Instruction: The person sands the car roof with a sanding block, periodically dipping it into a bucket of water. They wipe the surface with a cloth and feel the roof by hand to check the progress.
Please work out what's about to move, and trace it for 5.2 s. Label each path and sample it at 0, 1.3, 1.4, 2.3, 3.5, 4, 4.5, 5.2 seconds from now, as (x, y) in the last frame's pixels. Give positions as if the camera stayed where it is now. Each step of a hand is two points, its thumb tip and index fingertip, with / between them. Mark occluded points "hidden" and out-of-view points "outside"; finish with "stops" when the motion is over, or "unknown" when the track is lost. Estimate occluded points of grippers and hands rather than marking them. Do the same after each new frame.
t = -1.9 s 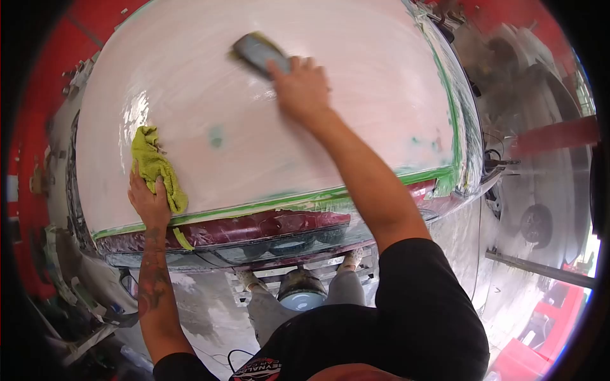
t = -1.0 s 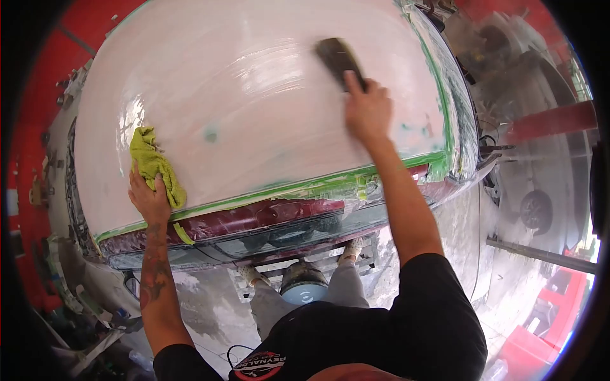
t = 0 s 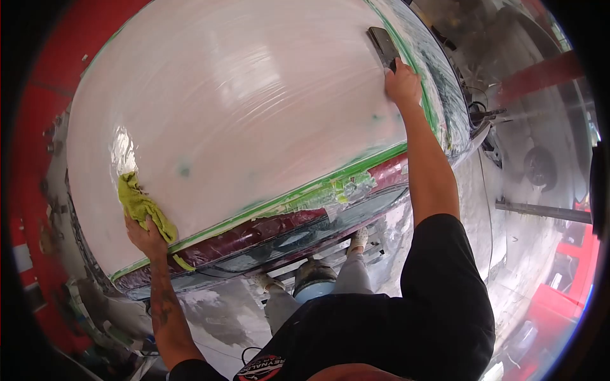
long black sanding block: (389, 57) (346, 7) outside outside (134, 161) (267, 117) (306, 112) (400, 76)
right hand: (386, 74)/(395, 61) (351, 18)/(354, 7) (352, 4)/(356, 0) (261, 3)/outside (140, 171)/(129, 158) (268, 137)/(266, 111) (304, 136)/(307, 108) (397, 92)/(408, 78)

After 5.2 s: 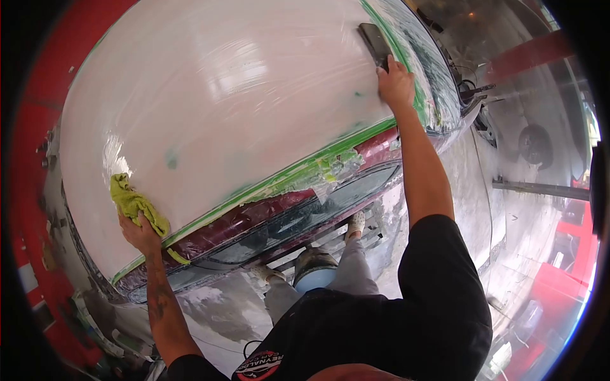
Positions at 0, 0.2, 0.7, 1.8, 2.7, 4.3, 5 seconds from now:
long black sanding block: (381, 53) (355, 81) (377, 62) (328, 22) (284, 279) hidden (314, 284)
yellow-green cloth: (137, 205) (137, 206) (137, 207) (138, 206) (145, 256) hidden (219, 299)
left hand: (138, 211)/(120, 205) (138, 212)/(120, 205) (138, 213)/(122, 207) (141, 212)/(119, 207) (129, 266)/(131, 260) (318, 267)/(316, 265) (224, 305)/(214, 295)
right hand: (380, 68)/(390, 55) (360, 103)/(365, 80) (381, 82)/(387, 63) (330, 39)/(336, 24) (301, 296)/(287, 271) (327, 274)/(326, 270) (313, 283)/(310, 278)

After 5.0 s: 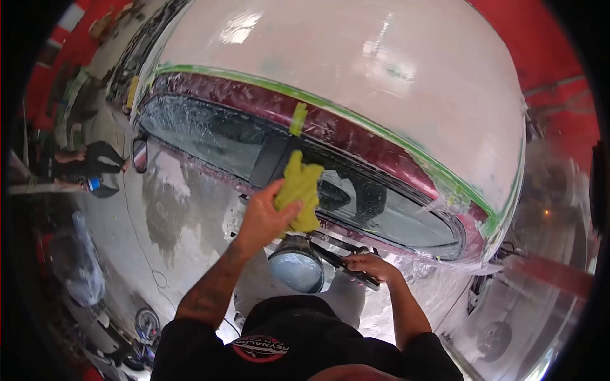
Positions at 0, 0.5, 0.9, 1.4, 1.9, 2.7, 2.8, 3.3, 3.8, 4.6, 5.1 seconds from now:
long black sanding block: (345, 266) (508, 212) (482, 292) (493, 243) (499, 219) (496, 220) (496, 220) (495, 222) stops
yellow-green cloth: (299, 192) (294, 43) (452, 109) (505, 182) (311, 20) (512, 151) (512, 157) (404, 13) outside (513, 129) (506, 193)
left hand: (300, 202)/(294, 184) (325, 48)/(308, 17) (461, 134)/(472, 114) (506, 195)/(514, 185) (326, 16)/(316, 1) (516, 166)/(522, 158) (517, 169)/(520, 165) (408, 13)/(408, 3) outside (518, 136)/(523, 139) (504, 193)/(507, 202)
right hand: (349, 264)/(342, 259) (512, 225)/(508, 209) (485, 297)/(483, 292) (494, 250)/(495, 246) (499, 225)/(500, 224) (494, 225)/(494, 221) (494, 225)/(494, 222) (494, 229)/(496, 228) (496, 229)/(494, 227) (490, 230)/(490, 227) (496, 231)/(495, 227)

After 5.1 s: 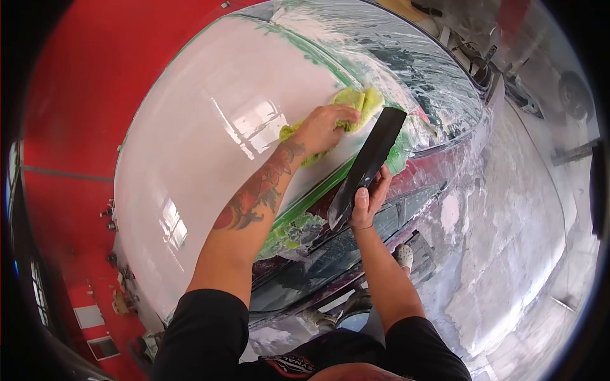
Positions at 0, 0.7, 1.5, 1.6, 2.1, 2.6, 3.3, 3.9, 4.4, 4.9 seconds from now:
long black sanding block: (367, 167) (361, 166) (301, 190) (298, 191) (296, 187) (303, 186) (309, 185) (306, 187) stops
yellow-green cloth: (341, 116) (222, 246) (151, 268) stops
left hand: (333, 128)/(355, 118) (199, 260)/(210, 253) (207, 253)/(194, 229) (217, 235)/(205, 208) (263, 89)/(255, 68) (264, 79)/(256, 60) (205, 191)/(193, 163) (251, 67)/(233, 56) (272, 100)/(250, 82) (292, 130)/(273, 100)
right hand: (361, 189)/(381, 158) (357, 177)/(375, 152) (295, 205)/(315, 171) (292, 206)/(314, 173) (288, 215)/(307, 177) (289, 215)/(314, 178) (296, 213)/(324, 177) (292, 219)/(317, 182) stops

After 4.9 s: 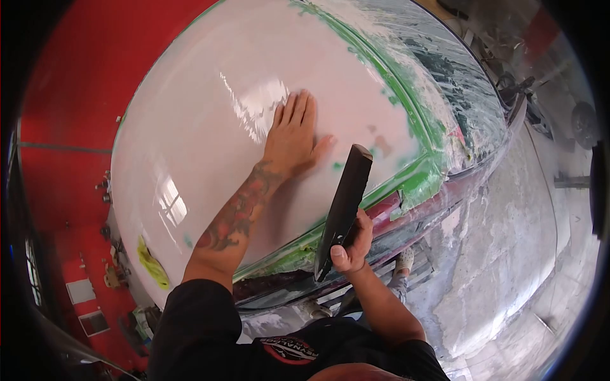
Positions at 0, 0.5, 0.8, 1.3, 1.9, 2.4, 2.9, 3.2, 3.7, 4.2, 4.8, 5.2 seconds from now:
long black sanding block: (343, 211) (346, 213) (348, 213) (348, 214) (347, 209) (354, 203) (356, 201) (350, 206) (349, 205) (322, 238) (255, 363) (251, 372)
yellow-green cloth: (152, 263) (152, 263) (152, 263) (152, 263) (152, 263) (152, 263) (152, 263) (152, 263) (154, 257) (178, 257) stops
left hand: (328, 137)/(309, 98) (306, 146)/(292, 108) (267, 205)/(252, 167) unknown
right hand: (330, 247)/(352, 205) (335, 244)/(358, 200) (339, 238)/(365, 197) (344, 233)/(364, 196) (344, 229)/(365, 192) (349, 223)/(373, 190) (353, 217)/(373, 187) (348, 222)/(369, 189) (345, 223)/(369, 189) (324, 252)/(323, 222) (263, 367)/(253, 348) (261, 370)/(248, 349)

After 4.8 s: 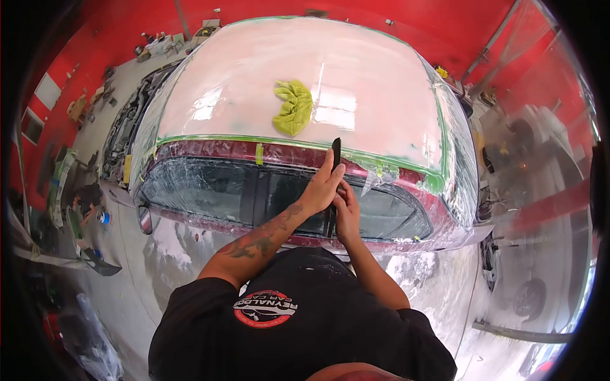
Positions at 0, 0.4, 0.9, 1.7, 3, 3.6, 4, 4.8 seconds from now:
long black sanding block: (333, 187) (346, 181) (318, 195) (277, 180) (173, 138) (176, 141) (174, 137) (174, 136)
yellow-green cloth: (293, 107) (293, 107) (293, 107) (293, 107) (208, 80) (333, 63) (190, 78) (181, 91)
left hand: (342, 167)/(328, 152) (349, 204)/(342, 173) (316, 179)/(299, 145) (285, 183)/(278, 182) (168, 138)/(166, 137) (172, 141)/(168, 138) (171, 135)/(169, 134) (170, 132)/(170, 133)
right hand: (333, 195)/(337, 178) (351, 186)/(347, 170) (322, 207)/(320, 185) (290, 206)/(286, 181) (212, 84)/(210, 76) (319, 60)/(325, 54) (187, 85)/(185, 80) (169, 94)/(173, 82)

